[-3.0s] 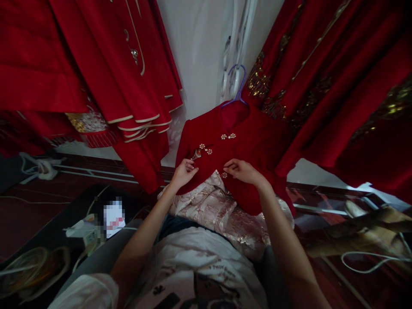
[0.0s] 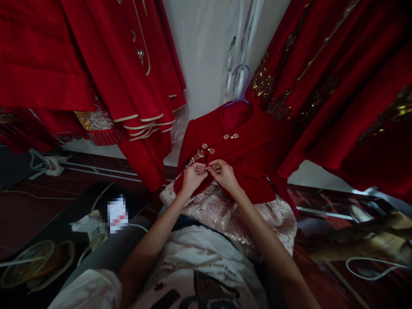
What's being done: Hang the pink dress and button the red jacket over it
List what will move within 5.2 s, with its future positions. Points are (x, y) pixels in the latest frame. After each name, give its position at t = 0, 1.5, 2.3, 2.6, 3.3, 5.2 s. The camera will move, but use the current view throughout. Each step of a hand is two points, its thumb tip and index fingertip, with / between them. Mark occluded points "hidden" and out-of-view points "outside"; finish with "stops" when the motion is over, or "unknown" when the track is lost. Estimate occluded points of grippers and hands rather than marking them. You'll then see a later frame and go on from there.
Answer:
red jacket with flower buttons: (234, 150) (234, 148) (235, 147) (236, 148) (237, 148) (243, 124)
pink brocade dress: (225, 215) (225, 215) (225, 215) (225, 215) (225, 215) (230, 197)
left hand: (206, 173)/(206, 168) (196, 163)/(198, 161) (208, 169)/(209, 170) (210, 162)/(211, 161) (215, 149)/(218, 150) unknown
right hand: (210, 169)/(210, 166) (225, 158)/(222, 157) (234, 156)/(233, 154) (237, 155)/(235, 153) (240, 155)/(238, 153) (281, 116)/(288, 121)

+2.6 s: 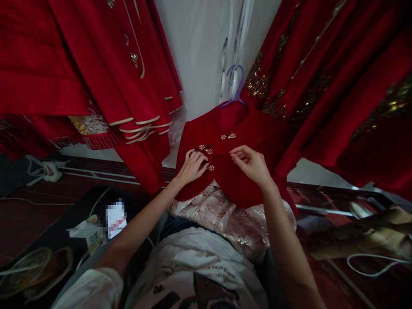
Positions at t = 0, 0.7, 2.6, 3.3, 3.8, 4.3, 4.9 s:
red jacket with flower buttons: (232, 148) (233, 149) (238, 124) (240, 131) (283, 195) stops
pink brocade dress: (224, 217) (224, 217) (227, 197) (230, 196) (231, 193) (232, 197) (234, 201)
left hand: (206, 163)/(208, 162) (211, 150)/(214, 151) unknown
right hand: (233, 155)/(231, 154) (236, 155)/(234, 153) (275, 115)/(283, 120) (287, 119)/(286, 128) (297, 140)/(298, 140) (274, 145)/(271, 145) (317, 146)/(315, 145)

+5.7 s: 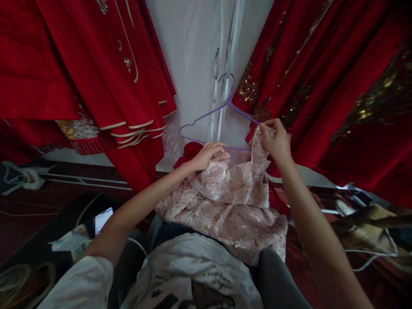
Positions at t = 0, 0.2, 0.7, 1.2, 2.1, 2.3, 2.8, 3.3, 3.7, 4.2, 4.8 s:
red jacket with flower buttons: (191, 153) (191, 153) (191, 153) (191, 153) (172, 151) (168, 150) (195, 144) (207, 129) (220, 127) (227, 130) (224, 141)
pink brocade dress: (227, 203) (226, 201) (223, 200) (223, 199) (225, 198) (225, 199) (231, 200) (220, 214) stops
left hand: (227, 157)/(226, 157) (205, 143)/(203, 143) (171, 139)/(171, 141) (192, 119)/(190, 123) unknown
right hand: (264, 125)/(262, 126) (266, 125)/(267, 130) (268, 123)/(272, 129) (265, 125)/(270, 131) (263, 124)/(268, 132) (265, 123)/(270, 131) (258, 124)/(265, 135) (239, 132)/(244, 128) (283, 135)/(288, 125) (254, 156)/(253, 146) (225, 151)/(227, 132)

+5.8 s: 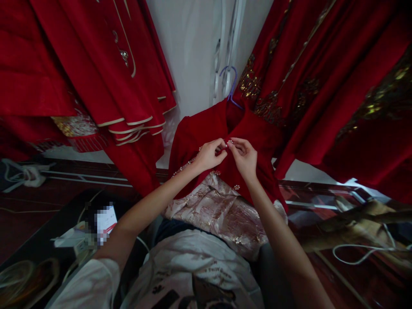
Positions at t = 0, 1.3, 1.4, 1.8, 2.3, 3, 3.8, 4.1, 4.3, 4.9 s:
red jacket with flower buttons: (227, 139) (228, 136) (228, 136) (230, 138) (230, 141) (228, 148) stops
left hand: (225, 152)/(226, 150) (231, 151)/(230, 153) (231, 151)/(230, 153) (230, 150)/(231, 151) (220, 151)/(223, 151) (199, 155)/(207, 157) (202, 159)/(199, 152) (202, 160)/(200, 151) (203, 160)/(201, 151) (206, 155)/(204, 151)
right hand: (231, 145)/(232, 140) (234, 150)/(236, 142) (235, 151)/(237, 142) (232, 153)/(235, 139) (240, 161)/(238, 149) (211, 164)/(210, 155) (212, 157)/(216, 151) (211, 156)/(210, 150) (211, 156)/(210, 151) (209, 153)/(209, 149)

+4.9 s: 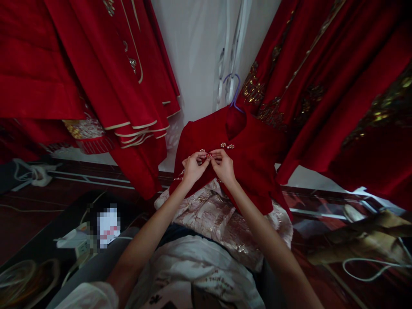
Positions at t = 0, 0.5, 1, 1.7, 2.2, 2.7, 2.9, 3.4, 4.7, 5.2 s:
left hand: (209, 159)/(207, 155) (203, 158)/(205, 156) (194, 181)/(195, 175) (197, 183)/(200, 178) (196, 182)/(199, 179) (198, 178)/(200, 176) (199, 177)/(199, 175) (199, 178)/(199, 176) (194, 171)/(195, 170) (201, 172)/(202, 170)
right hand: (212, 158)/(212, 154) (211, 156)/(209, 153) (222, 175)/(223, 173) (220, 179)/(220, 176) (204, 178)/(205, 174) (203, 179)/(202, 173) (205, 176)/(202, 173) (205, 177)/(201, 174) (220, 167)/(219, 166) (209, 178)/(205, 176)

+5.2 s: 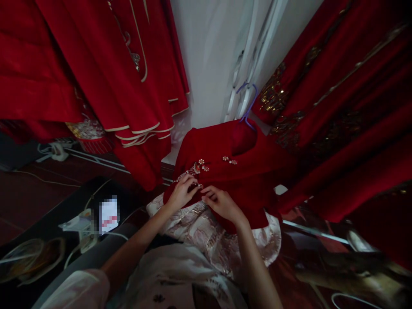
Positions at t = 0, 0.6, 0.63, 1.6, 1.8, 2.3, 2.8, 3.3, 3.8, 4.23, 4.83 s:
red jacket with flower buttons: (229, 170) (222, 167) (221, 168) (226, 172) (227, 174) (224, 177) (228, 176) (229, 177) (228, 181) (226, 181) (231, 154)
left hand: (199, 186)/(199, 184) (199, 185)/(198, 184) (198, 185)/(198, 184) (198, 185)/(198, 182) (201, 174)/(203, 169) (203, 169)/(205, 169) (204, 168)/(207, 167) (210, 168)/(210, 168) (233, 165)/(234, 163) (232, 164)/(235, 165) (215, 166)/(203, 160)
right hand: (204, 197)/(201, 193) (207, 187)/(207, 184) (206, 188)/(207, 184) (204, 196)/(201, 191) (209, 195)/(205, 193) (253, 203)/(249, 195) (274, 204)/(269, 195) (281, 213)/(274, 201) (283, 213)/(276, 204) (276, 210)/(270, 201) (228, 164)/(250, 159)

